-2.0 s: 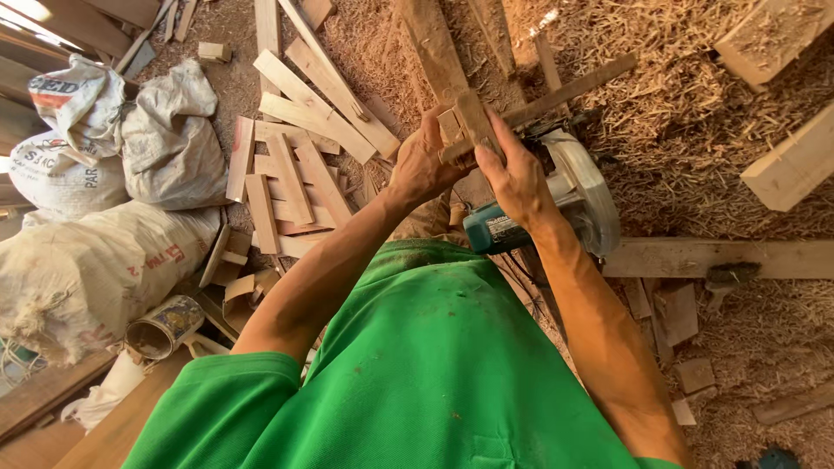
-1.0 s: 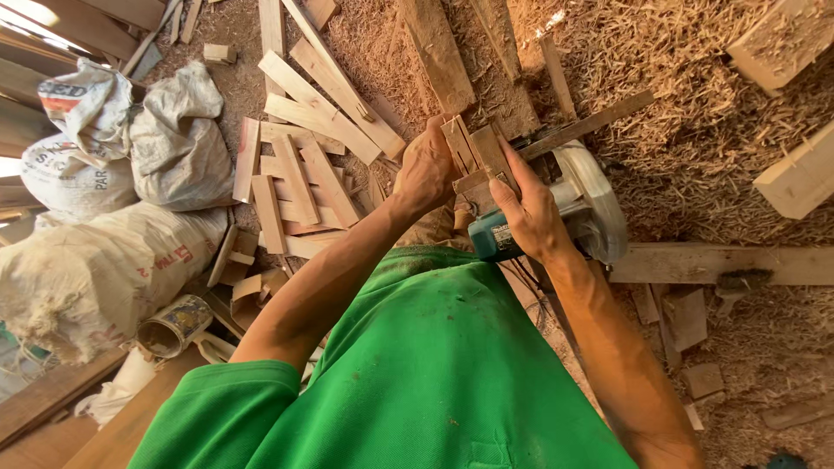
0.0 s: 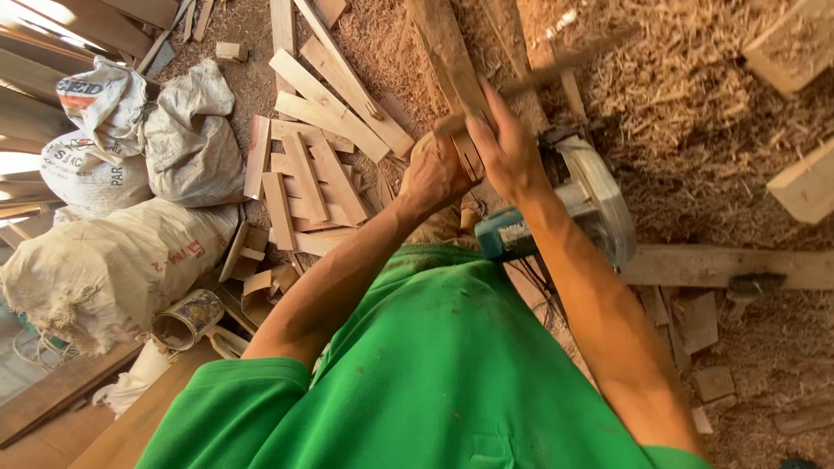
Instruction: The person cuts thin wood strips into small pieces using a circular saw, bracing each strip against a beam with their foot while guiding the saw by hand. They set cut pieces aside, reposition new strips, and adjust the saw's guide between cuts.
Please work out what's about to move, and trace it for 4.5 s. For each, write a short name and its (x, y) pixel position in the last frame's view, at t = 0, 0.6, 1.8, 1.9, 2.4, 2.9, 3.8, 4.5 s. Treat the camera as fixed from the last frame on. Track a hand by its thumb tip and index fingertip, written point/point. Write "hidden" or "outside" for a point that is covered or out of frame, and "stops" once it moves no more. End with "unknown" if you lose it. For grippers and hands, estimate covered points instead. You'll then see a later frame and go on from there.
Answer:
wooden marking gauge: (476, 109) (481, 225) (456, 191) (455, 187) (438, 141) (439, 152) (545, 265) (681, 301)
wooden board with slotted end: (467, 156) (493, 164) (468, 146) (467, 148) (473, 152) (469, 150) (466, 156) (466, 156)
left hand: (490, 159)/(461, 108) (457, 263)/(470, 190) (467, 196)/(437, 164) (463, 196)/(435, 165) (455, 154)/(417, 119) (454, 162)/(422, 133) (535, 299)/(553, 245) (466, 145)/(456, 136)
right hand: (473, 122)/(484, 83) (478, 253)/(469, 220) (498, 197)/(489, 165) (498, 199)/(490, 162) (500, 196)/(493, 155) (499, 202)/(494, 156) (539, 275)/(558, 251) (591, 288)/(621, 277)

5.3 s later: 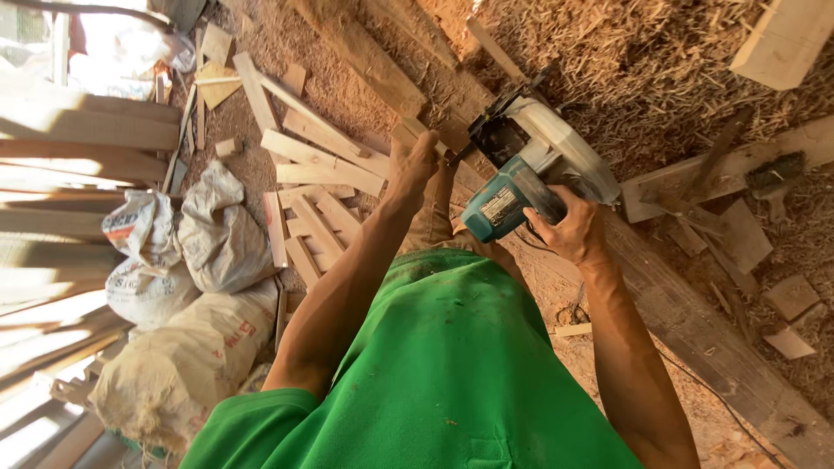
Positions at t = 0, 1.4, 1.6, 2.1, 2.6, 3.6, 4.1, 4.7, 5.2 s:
teal and silver circular saw: (540, 172) (449, 247) (445, 239) (420, 249) (423, 252) (427, 253) (417, 252) (437, 258) (495, 252)
left hand: (440, 119)/(435, 128) (386, 193)/(379, 188) (373, 189)/(368, 181) (352, 199)/(346, 185) (345, 219)/(352, 194) (356, 197)/(350, 195) (354, 198)/(348, 189) (366, 212)/(354, 192) (433, 216)/(419, 188)
right hand: (525, 208)/(539, 190) (426, 321)/(431, 278) (415, 321)/(420, 272) (403, 321)/(401, 291) (396, 325)/(401, 307) (409, 326)/(410, 296) (399, 321)/(400, 303) (407, 337)/(411, 293) (469, 328)/(482, 290)

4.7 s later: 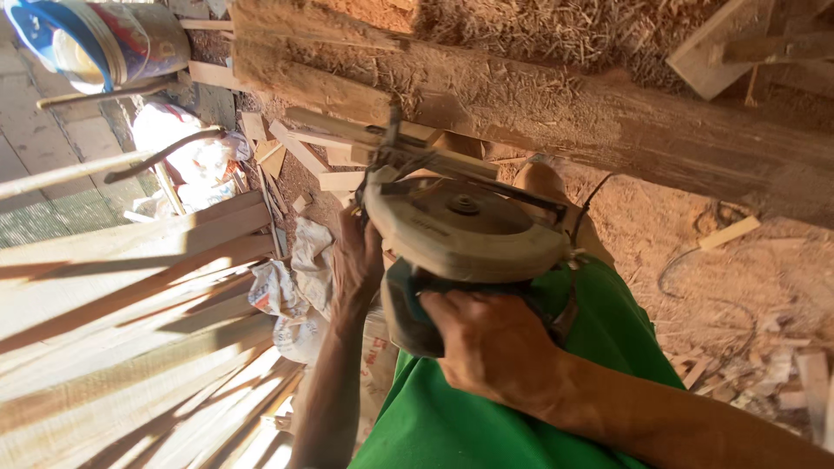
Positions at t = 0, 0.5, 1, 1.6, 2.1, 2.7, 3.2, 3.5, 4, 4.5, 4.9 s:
teal and silver circular saw: (456, 245) (517, 210) (489, 197) (477, 188) (487, 185) (485, 199) (465, 232) (470, 227) (450, 242) (433, 249) (432, 247)
left hand: (378, 223)/(363, 206) (446, 195)/(419, 172) (426, 180)/(395, 187) (381, 185)/(392, 179) (405, 183)/(415, 186) (401, 185)/(402, 165) (384, 209)/(374, 187) (394, 205)/(388, 198) (366, 219)/(370, 210) (360, 224)/(356, 207) (359, 225)/(356, 208)
right hand: (444, 349)/(430, 300) (509, 319)/(504, 271) (489, 300)/(478, 258) (474, 273)/(471, 246) (486, 282)/(477, 249) (495, 286)/(487, 249) (481, 314)/(467, 273) (464, 331)/(445, 281) (440, 340)/(436, 318) (427, 340)/(423, 319) (426, 338)/(421, 316)

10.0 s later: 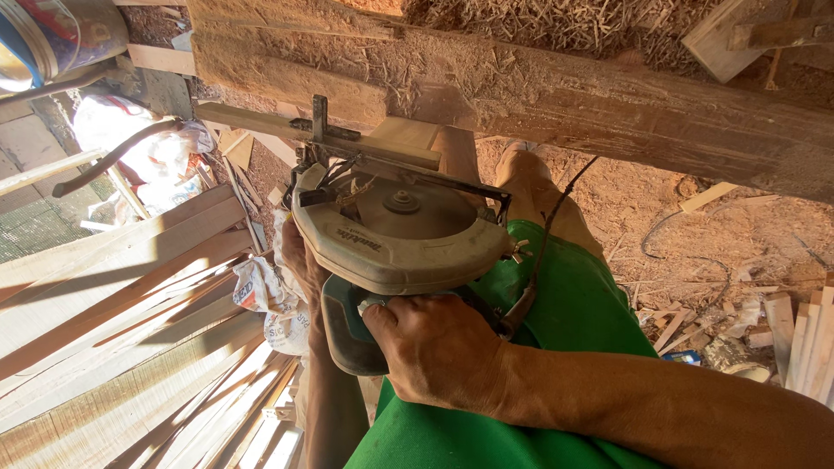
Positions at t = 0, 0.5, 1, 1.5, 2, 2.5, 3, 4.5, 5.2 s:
teal and silver circular saw: (394, 249) (394, 248) (390, 245) (389, 246) (375, 240) (344, 290) (705, 281) (597, 301) (521, 254)
left hand: (311, 221)/(316, 213) (311, 221)/(316, 211) (311, 220)/(315, 211) (309, 223)/(311, 213) (300, 232)/(298, 210) (248, 305)/(235, 288) (382, 192)/(387, 160) (465, 251)/(430, 206) (420, 228)/(412, 222)
right hand: (390, 348)/(381, 322) (391, 352)/(381, 321) (388, 353)/(378, 319) (391, 358)/(378, 318) (386, 344)/(379, 322) (437, 417)/(392, 371) (685, 358)/(703, 331) (598, 377)/(594, 340) (538, 376)/(524, 329)

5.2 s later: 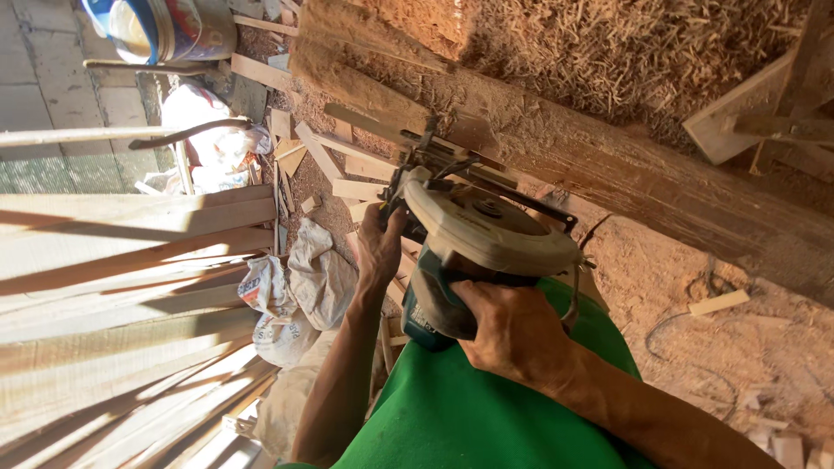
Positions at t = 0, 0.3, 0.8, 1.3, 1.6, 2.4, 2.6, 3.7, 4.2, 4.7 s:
teal and silver circular saw: (476, 241) (457, 244) (432, 240) (422, 239) (413, 236) (389, 223) (375, 215) (517, 248) (650, 286) (628, 288)
wooden board with slotted end: (407, 151) (407, 151) (407, 151) (407, 151) (407, 151) (407, 151) (407, 151) (407, 151) (446, 197) (456, 221)
left hand: (399, 209)/(396, 208) (380, 212)/(379, 214) (368, 208)/(364, 205) (361, 212)/(357, 200) (355, 213)/(352, 200) (334, 196)/(330, 189) (320, 186)/(316, 181) (370, 168)/(375, 156) (452, 245)/(415, 207) (461, 294)/(426, 250)
right hand: (458, 337)/(454, 288) (449, 337)/(446, 302) (427, 313)/(428, 298) (414, 311)/(413, 292) (409, 308)/(406, 288) (378, 293)/(375, 272) (356, 279)/(353, 261) (499, 336)/(509, 296) (630, 346)/(655, 335) (616, 345)/(638, 344)

